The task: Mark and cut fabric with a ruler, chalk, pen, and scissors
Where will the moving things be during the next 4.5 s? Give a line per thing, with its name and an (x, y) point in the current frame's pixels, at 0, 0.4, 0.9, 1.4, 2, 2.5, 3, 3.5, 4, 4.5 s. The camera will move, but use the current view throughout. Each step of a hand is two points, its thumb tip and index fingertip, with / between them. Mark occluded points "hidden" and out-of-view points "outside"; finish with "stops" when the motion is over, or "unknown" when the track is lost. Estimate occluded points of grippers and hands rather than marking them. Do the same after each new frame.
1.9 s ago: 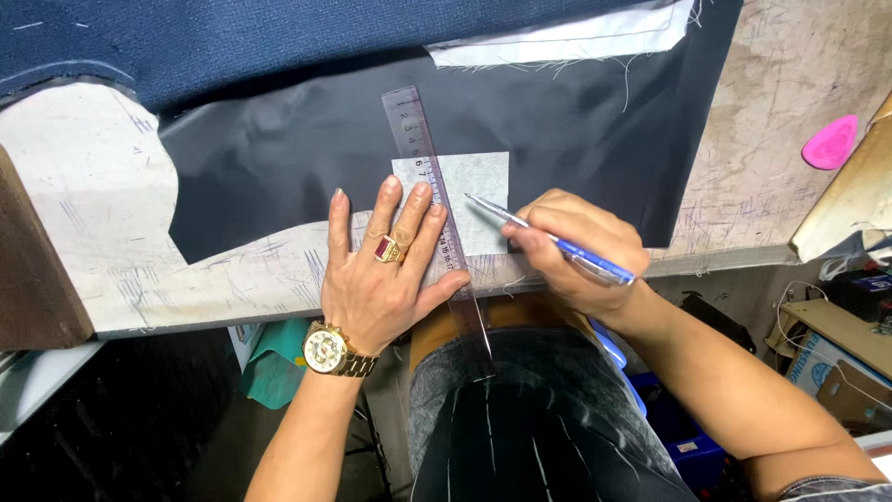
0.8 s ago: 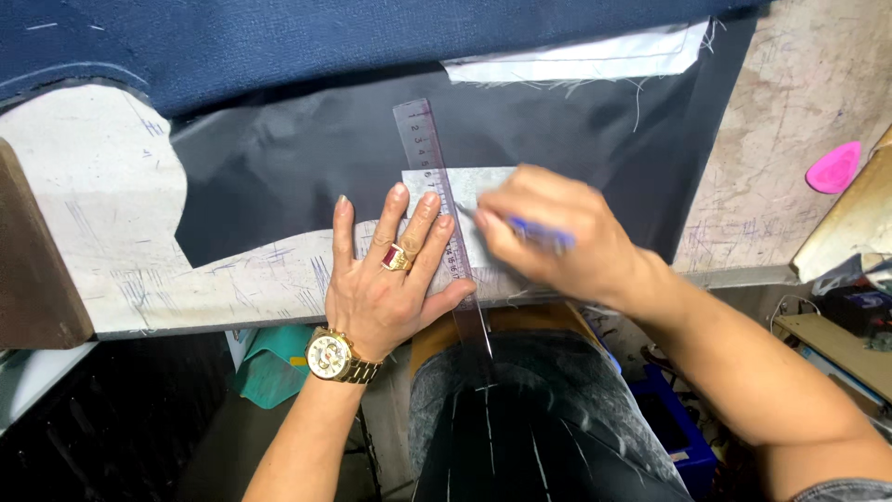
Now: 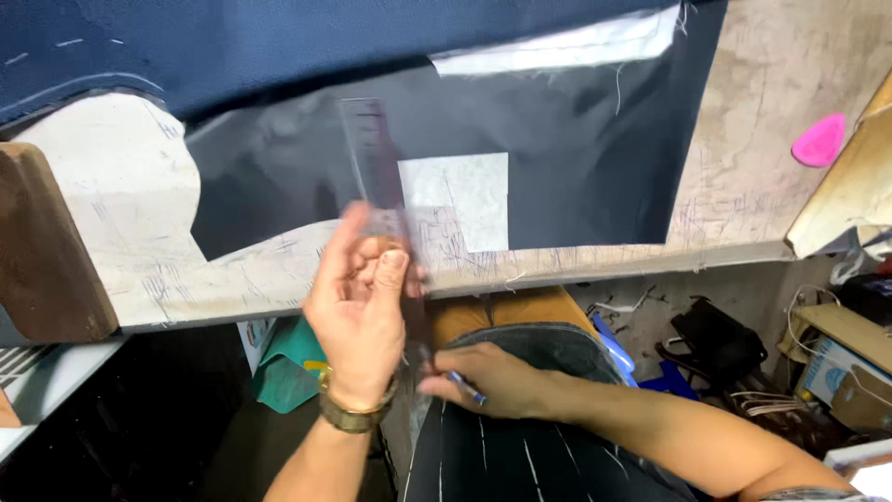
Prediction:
clear purple-tinted ruler: (393, 247) (310, 279) (313, 273) (311, 274) (467, 252) (464, 248) stops
blue ballpoint pen: (457, 382) (571, 277) (544, 253) (536, 253) (562, 262) (575, 239) (565, 221) (532, 217) (529, 213) (527, 212)
left hand: (396, 253)/(359, 209) (386, 252)/(392, 225) (380, 251)/(391, 220) (381, 246)/(389, 219) (470, 221)/(423, 175) (479, 268)/(454, 203) stops
right hand: (423, 393)/(449, 387) (526, 264)/(513, 269) (510, 237)/(506, 242) (501, 238)/(500, 240) (528, 245)/(527, 237) (538, 220)/(541, 219) (530, 203)/(526, 207) (507, 205)/(496, 199) (503, 204)/(490, 197) (499, 210)/(498, 196)

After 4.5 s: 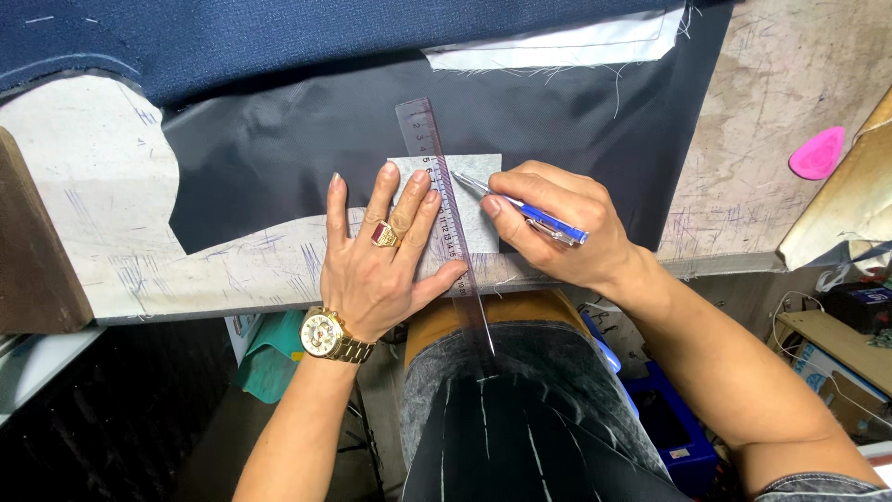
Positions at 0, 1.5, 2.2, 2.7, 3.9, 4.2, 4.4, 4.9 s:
clear purple-tinted ruler: (449, 237) (416, 303) (430, 342) stops
blue ballpoint pen: (520, 206) (594, 311) (561, 131) (531, 137) (519, 143) stops
left hand: (470, 256)/(437, 195) (444, 278)/(408, 249) (458, 280)/(430, 257) (446, 277)/(420, 256) stops
right hand: (490, 203)/(490, 189) (569, 313)/(550, 312) (507, 153)/(503, 147) (482, 159)/(476, 160) (471, 159)/(481, 176) stops

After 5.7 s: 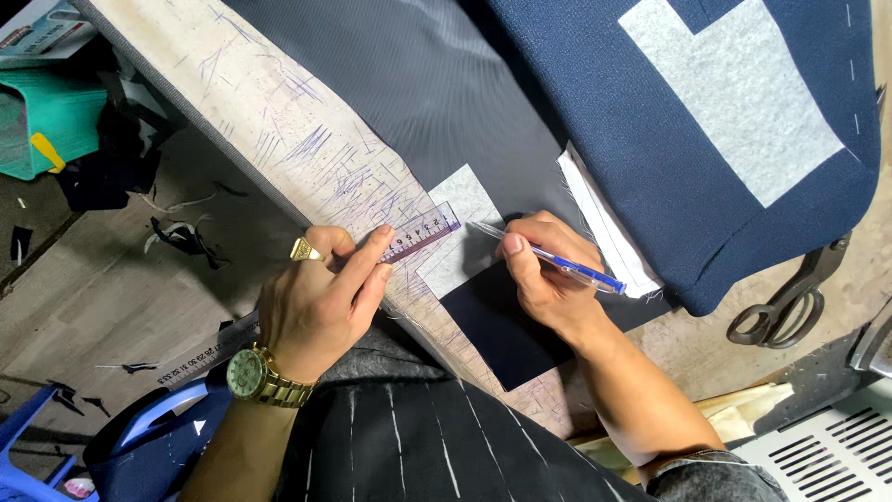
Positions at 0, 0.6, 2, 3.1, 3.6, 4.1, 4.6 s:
clear purple-tinted ruler: (305, 303) (304, 304) (298, 285) (295, 287) (294, 287) (288, 274) (289, 275)
blue ballpoint pen: (546, 257) (528, 255) (532, 231) (523, 231) (519, 234) (519, 216) (517, 218)
left hand: (381, 267)/(390, 233) (384, 267)/(391, 233) (373, 255)/(379, 217) (374, 253)/(379, 215) (373, 251)/(379, 215) (368, 242)/(368, 205) (369, 240)/(371, 201)
right hand: (510, 229)/(500, 244) (486, 225)/(479, 241) (490, 202)/(479, 224) (483, 203)/(475, 220) (478, 203)/(470, 223) (480, 187)/(473, 208) (477, 189)/(467, 206)

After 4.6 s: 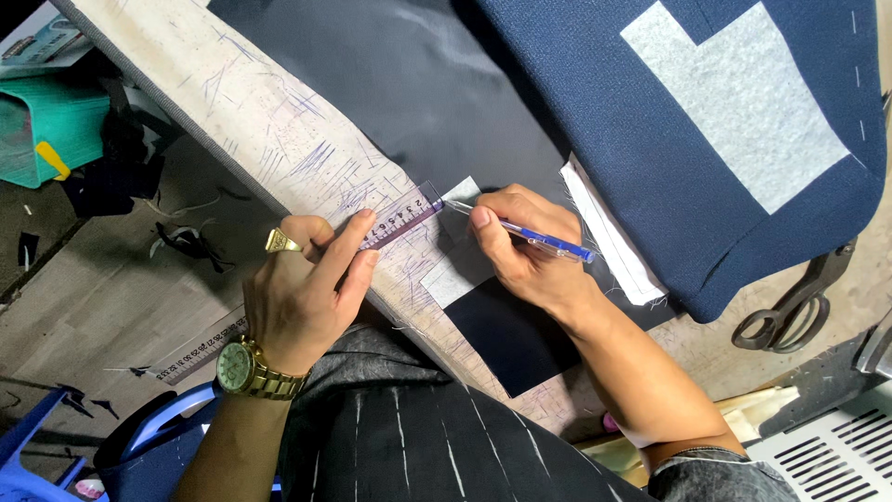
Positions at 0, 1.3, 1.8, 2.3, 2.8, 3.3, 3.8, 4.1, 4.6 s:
clear purple-tinted ruler: (293, 289) (298, 291) (336, 113) (482, 177) (473, 189) (483, 200) stops
blue ballpoint pen: (519, 230) (540, 250) (589, 390) (411, 365) (395, 309) (417, 304) (442, 289) (444, 292) (415, 257)
left hand: (372, 252)/(373, 214) (369, 252)/(363, 217) (298, 177)/(301, 170) (457, 143)/(488, 170) (453, 138)/(486, 175) (465, 149)/(495, 187) stops
right hand: (479, 202)/(469, 218) (498, 219)/(483, 234) (589, 358)/(587, 341) (434, 328)/(445, 333) (423, 284)/(430, 288) (444, 280)/(449, 279) (466, 270)/(476, 270) (465, 264)/(482, 265) (436, 231)/(460, 218)

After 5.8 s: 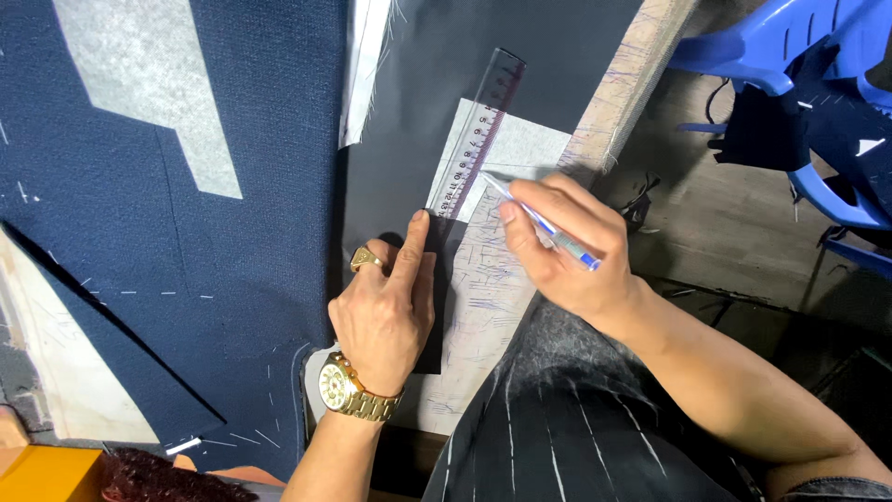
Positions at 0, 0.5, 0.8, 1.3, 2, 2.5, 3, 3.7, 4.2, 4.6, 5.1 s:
clear purple-tinted ruler: (445, 204) (445, 208) (437, 227) (438, 224) (424, 239) (409, 333) (522, 373) (584, 322) (601, 310) (603, 306) (607, 303)
blue ballpoint pen: (541, 220) (535, 253) (533, 243) (529, 239) (568, 276) outside outside stops
pink tailor's chalk: outside outside outside outside outside outside outside (444, 333) (432, 369) (442, 324) (450, 399)
left hand: (421, 253)/(430, 211) (418, 258)/(425, 214) (414, 272)/(420, 231) (416, 269)/(422, 229) (414, 279)/(411, 240) (419, 366)/(401, 346) (532, 375)/(516, 378) (565, 317)/(537, 319) (557, 289)/(531, 305) (554, 283)/(526, 295) (551, 269)/(526, 289)
right hand: (511, 207)/(502, 192) (495, 242)/(483, 228) (499, 225)/(497, 215) (498, 218)/(494, 211) (516, 259)/(511, 262) outside outside (454, 210)/(435, 237) (462, 259)/(426, 284) (465, 234)/(438, 254) (485, 306)/(481, 301)

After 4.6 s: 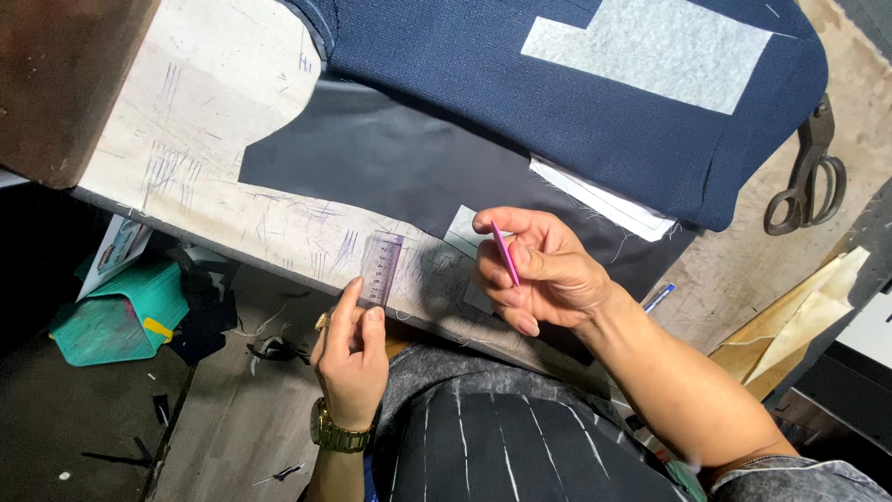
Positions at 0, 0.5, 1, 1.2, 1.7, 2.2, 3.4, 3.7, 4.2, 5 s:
clear purple-tinted ruler: (355, 354) (355, 357) (352, 359) (353, 359) (352, 360) (355, 359) (360, 335) (360, 331) (363, 329) (355, 326)
pink tailor's chalk: (505, 254) (488, 269) (484, 278) (481, 283) (494, 280) (481, 279) (466, 196) (463, 195) (455, 198) (464, 195)
left hand: (371, 309)/(358, 284) (382, 305)/(362, 283) (382, 305)/(362, 283) (380, 306)/(363, 282) (381, 305)/(364, 283) (381, 305)/(362, 282) (393, 288)/(385, 263) (391, 286)/(382, 261) (390, 286)/(380, 262) (378, 286)/(365, 262)
right hand: (512, 259)/(476, 228) (469, 275)/(477, 273) (466, 288)/(468, 276) (463, 289)/(465, 279) (468, 281)/(472, 282) (474, 290)/(465, 267) (454, 204)/(455, 191) (455, 200)/(456, 198) (457, 209)/(458, 203) (469, 204)/(468, 200)

